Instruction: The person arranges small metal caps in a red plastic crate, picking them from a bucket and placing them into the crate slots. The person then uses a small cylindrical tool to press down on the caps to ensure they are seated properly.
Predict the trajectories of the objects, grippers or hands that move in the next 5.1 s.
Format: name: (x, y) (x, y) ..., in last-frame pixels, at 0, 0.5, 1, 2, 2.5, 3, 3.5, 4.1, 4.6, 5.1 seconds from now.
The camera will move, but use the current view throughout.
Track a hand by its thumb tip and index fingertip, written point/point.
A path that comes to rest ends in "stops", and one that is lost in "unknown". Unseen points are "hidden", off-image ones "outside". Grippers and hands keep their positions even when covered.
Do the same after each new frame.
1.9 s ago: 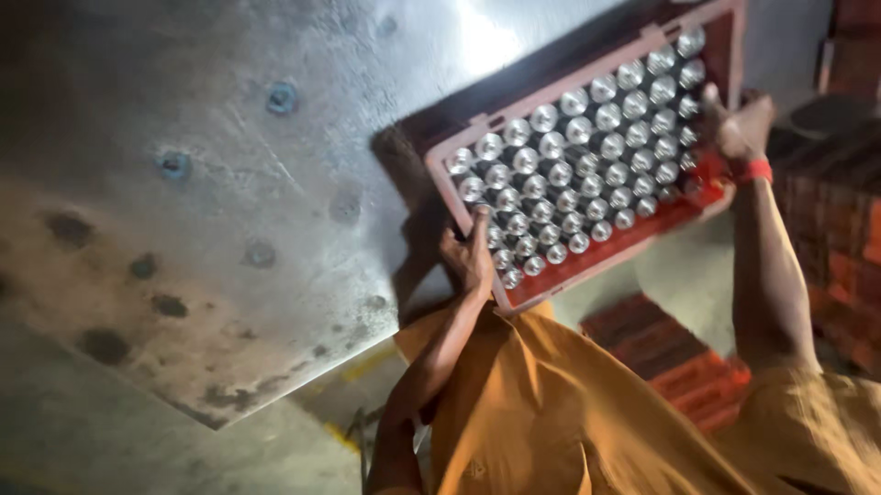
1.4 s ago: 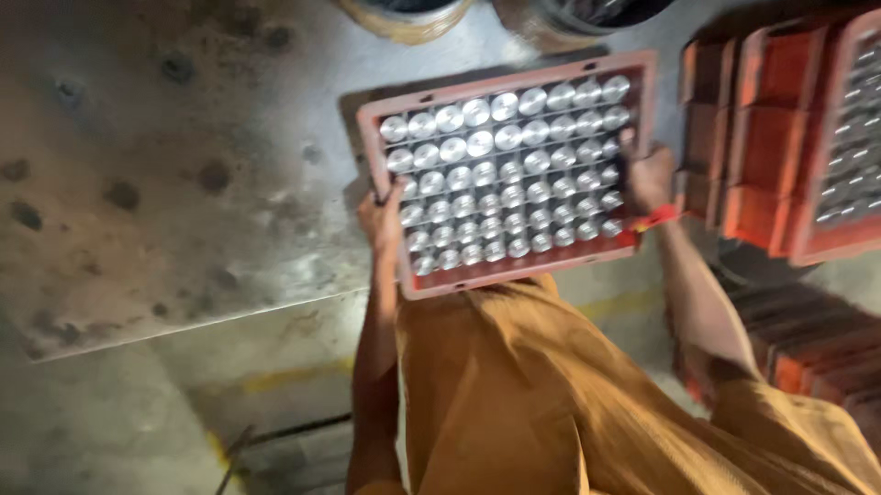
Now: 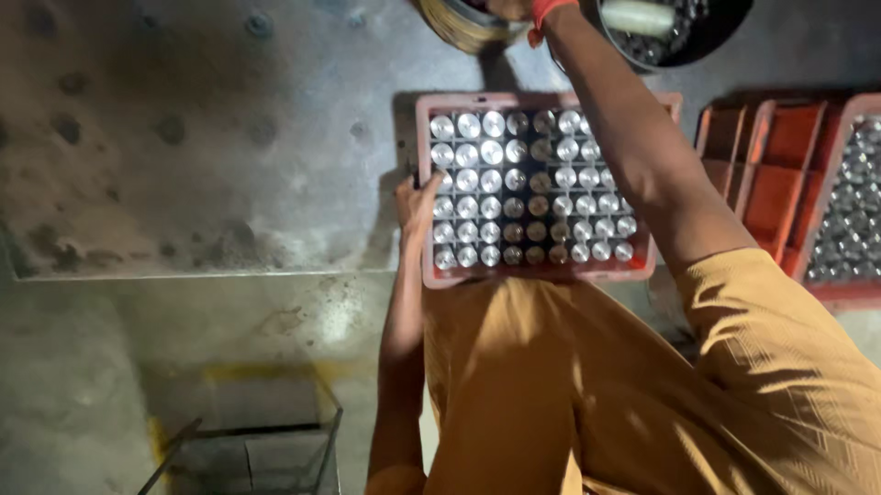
handful of small metal caps: hidden hidden hidden (537, 77) (467, 249) (440, 265) (405, 283) (418, 274) (417, 262) (418, 259)
left hand: (444, 165)/(439, 168) (444, 171)/(442, 172) (448, 159)/(422, 163) (436, 156)/(421, 153) (462, 231)/(485, 223) (421, 247)/(437, 244) (392, 264)/(401, 270) (399, 256)/(413, 247) (402, 245)/(415, 239) (406, 241)/(417, 236)

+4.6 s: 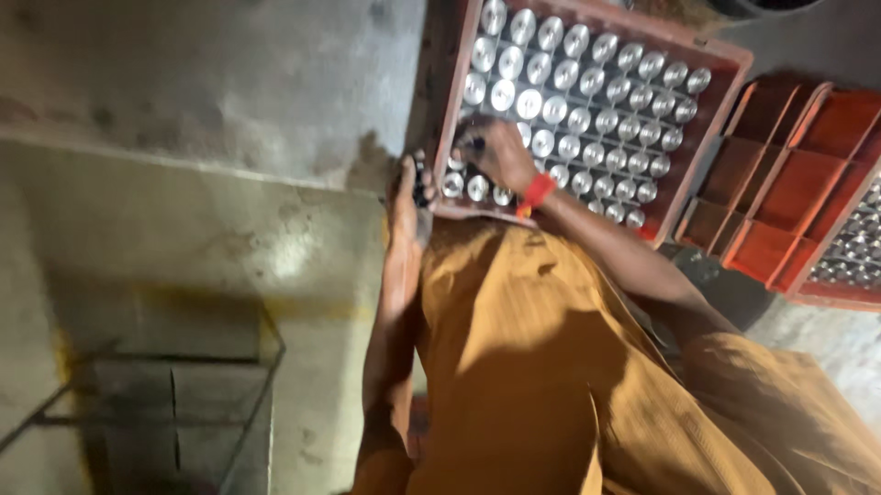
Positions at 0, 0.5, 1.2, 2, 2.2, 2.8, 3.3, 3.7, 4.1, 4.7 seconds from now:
handful of small metal caps: (420, 183) (421, 180) (424, 170) (463, 168) (438, 181) (452, 154) (425, 176) (451, 178) (423, 211) (477, 212)
left hand: (406, 160)/(419, 156) (410, 156)/(423, 152) (417, 144)/(432, 140) (458, 157)/(467, 167) (431, 152)/(446, 157) (457, 144)/(450, 126) (411, 147)/(427, 148) (452, 169)/(449, 149) (415, 188)/(429, 185) (478, 197)/(473, 179)
right hand: (458, 155)/(460, 146) (471, 126)/(469, 119) (481, 109)/(482, 95) (478, 142)/(471, 142) (492, 89)/(492, 77) (471, 142)/(463, 133) (487, 24)/(485, 13) (470, 165)/(462, 151) (486, 198)/(479, 185) (490, 206)/(486, 195)

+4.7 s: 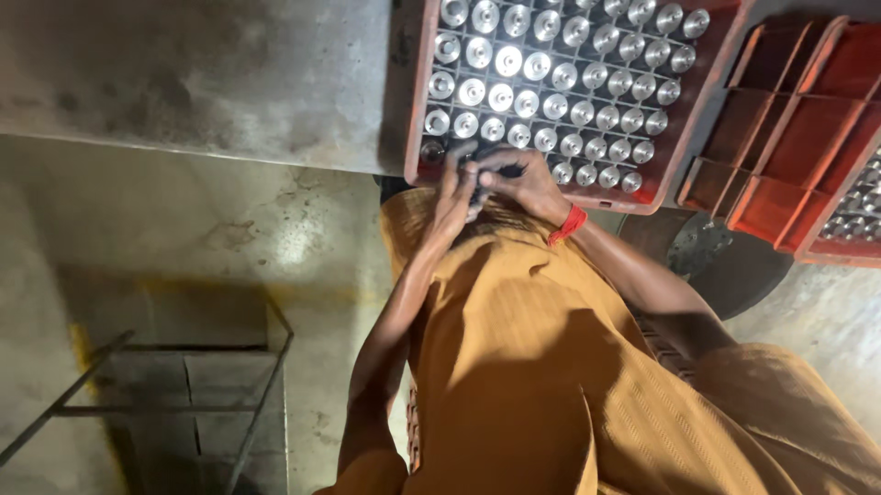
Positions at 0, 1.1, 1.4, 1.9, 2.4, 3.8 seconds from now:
handful of small metal caps: (471, 182) (455, 181) (457, 180) (476, 179) (501, 181) (415, 122)
left hand: (470, 166)/(465, 147) (448, 156)/(460, 156) (455, 151)/(475, 152) (469, 158)/(481, 160) (506, 169)/(510, 151) (435, 113)/(413, 99)
right hand: (483, 174)/(479, 162) (510, 169)/(511, 163) (503, 164)/(508, 152) (536, 175)/(538, 165) (529, 177)/(524, 159) (565, 179)/(568, 174)

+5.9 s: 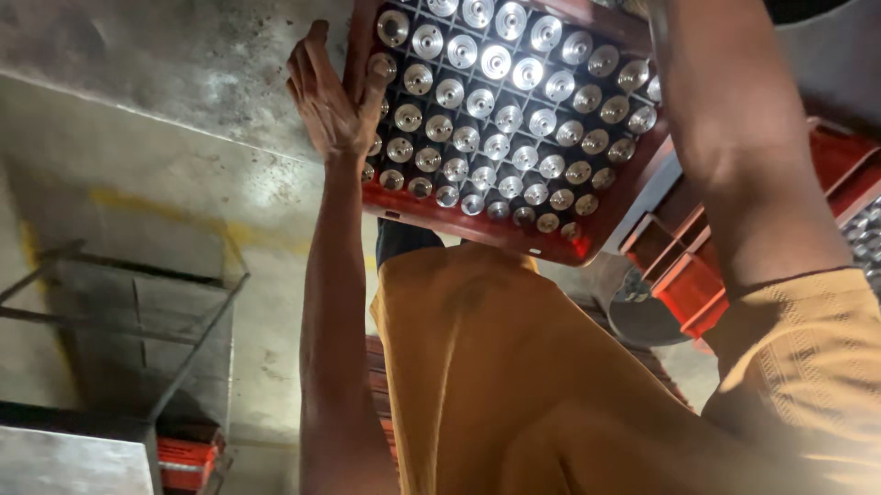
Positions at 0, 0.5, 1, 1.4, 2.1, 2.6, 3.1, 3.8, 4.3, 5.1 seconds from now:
handful of small metal caps: hidden hidden hidden (443, 192) (462, 202) (501, 224) (461, 222) (473, 212) (369, 174) (380, 163)
left hand: (384, 67)/(323, 25) (389, 66)/(344, 33) (387, 95)/(370, 66) (446, 142)/(471, 140) (468, 175)/(476, 181) (519, 224)/(528, 198) (466, 194)/(479, 203) (478, 203)/(486, 181) (363, 145)/(372, 145) (372, 125)/(389, 130)

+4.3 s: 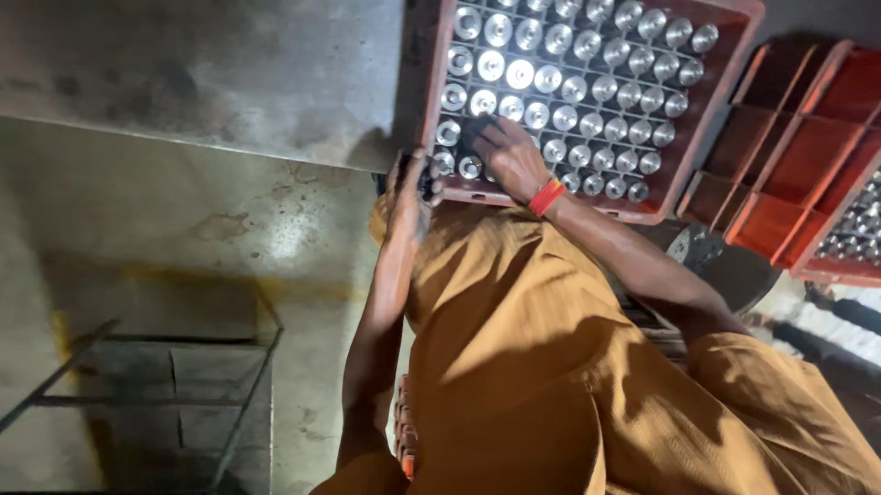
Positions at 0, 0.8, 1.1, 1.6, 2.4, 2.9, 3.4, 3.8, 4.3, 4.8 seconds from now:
handful of small metal caps: (425, 182) (437, 167) (457, 147) (440, 160) (445, 154) (458, 138) (441, 156) (446, 152) (452, 177) (474, 176)
left hand: (419, 154)/(425, 154) (428, 133)/(442, 136) (461, 136)/(459, 111) (441, 130)/(449, 138) (439, 124)/(450, 124) (463, 124)/(465, 111) (430, 126)/(446, 133) (457, 127)/(469, 119) (446, 153)/(453, 150) (481, 170)/(483, 155)
right hand: (488, 157)/(478, 143) (502, 129)/(492, 108) (491, 126)/(485, 102) (504, 82)/(493, 65) (510, 45)/(504, 31) (489, 110)/(480, 107) (513, 1)/outside (517, 46)/(513, 21) (521, 153)/(517, 139) (492, 180)/(495, 144)

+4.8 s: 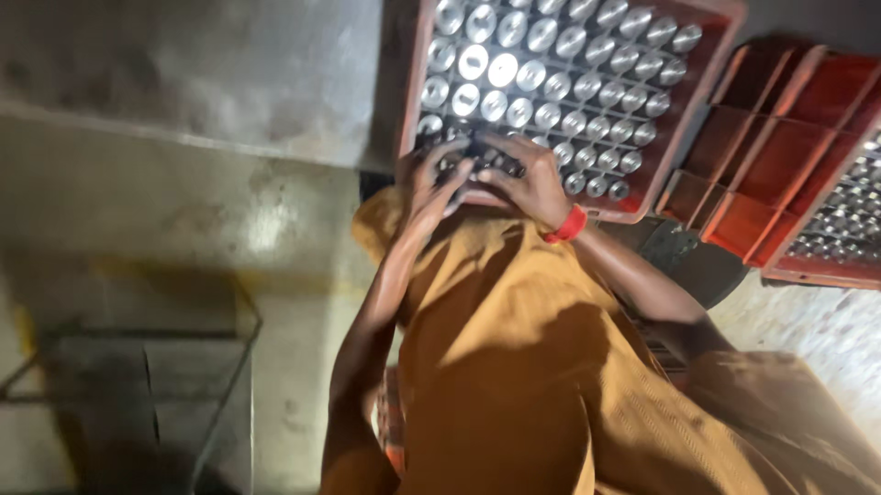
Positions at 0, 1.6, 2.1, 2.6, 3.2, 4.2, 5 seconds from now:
handful of small metal caps: (457, 172) (369, 139) (354, 131) (366, 126) hidden hidden hidden
handful of small metal caps: hidden hidden hidden hidden (470, 149) (472, 139) (470, 125)
left hand: (464, 167)/(466, 151) (386, 113)/(354, 111) (374, 115)/(351, 121) (384, 108)/(357, 103) (459, 115)/(489, 107) (471, 116)/(470, 114) (470, 103)/(465, 81)

